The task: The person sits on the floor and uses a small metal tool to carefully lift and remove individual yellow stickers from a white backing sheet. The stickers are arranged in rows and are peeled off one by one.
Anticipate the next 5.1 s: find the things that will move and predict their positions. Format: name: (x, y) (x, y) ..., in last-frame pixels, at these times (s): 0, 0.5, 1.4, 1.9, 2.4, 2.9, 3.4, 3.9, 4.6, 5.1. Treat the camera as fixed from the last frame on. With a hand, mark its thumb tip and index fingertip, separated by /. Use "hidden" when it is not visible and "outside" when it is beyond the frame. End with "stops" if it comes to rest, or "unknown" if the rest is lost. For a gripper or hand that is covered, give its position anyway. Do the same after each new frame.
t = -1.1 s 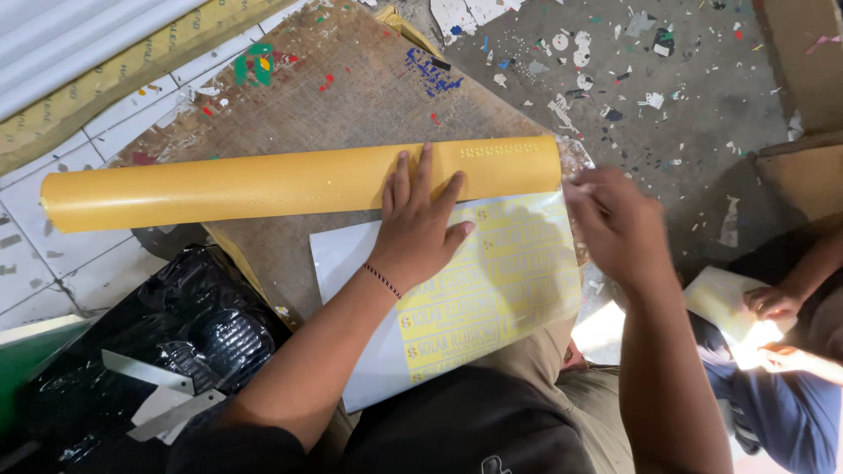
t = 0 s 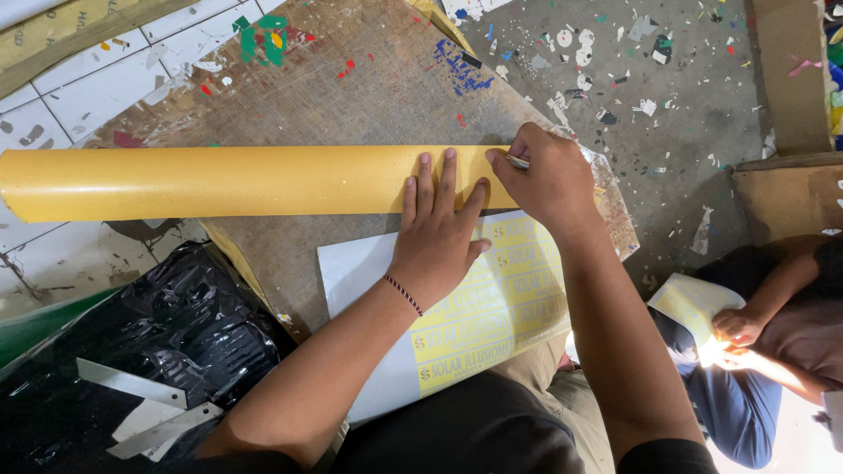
small metal blade tool: (518, 161) (520, 160) (519, 160) (519, 161) (520, 160) (519, 157) (520, 157) (519, 158) (520, 158) (551, 182)
right hand: (492, 157)/(519, 155) (493, 157)/(520, 156) (491, 157)/(521, 156) (492, 157)/(521, 157) (489, 158)/(519, 155) (496, 153)/(520, 155) (494, 155)/(520, 155) (493, 155)/(522, 154) (490, 156)/(520, 155) (514, 176)/(540, 179)

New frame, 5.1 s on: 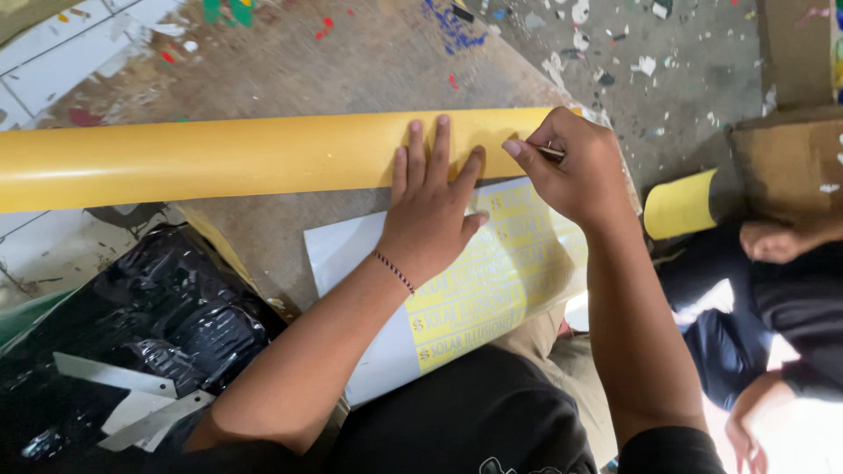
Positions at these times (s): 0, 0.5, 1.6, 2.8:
small metal blade tool: (549, 151) (536, 223) (530, 215) (563, 204)
left hand: (484, 222)/(477, 152) (482, 218)/(495, 190) (486, 225)/(480, 231) (499, 226)/(483, 228)
right hand: (510, 146)/(538, 148) (535, 223)/(554, 223) (515, 219)/(545, 217) (541, 209)/(569, 210)

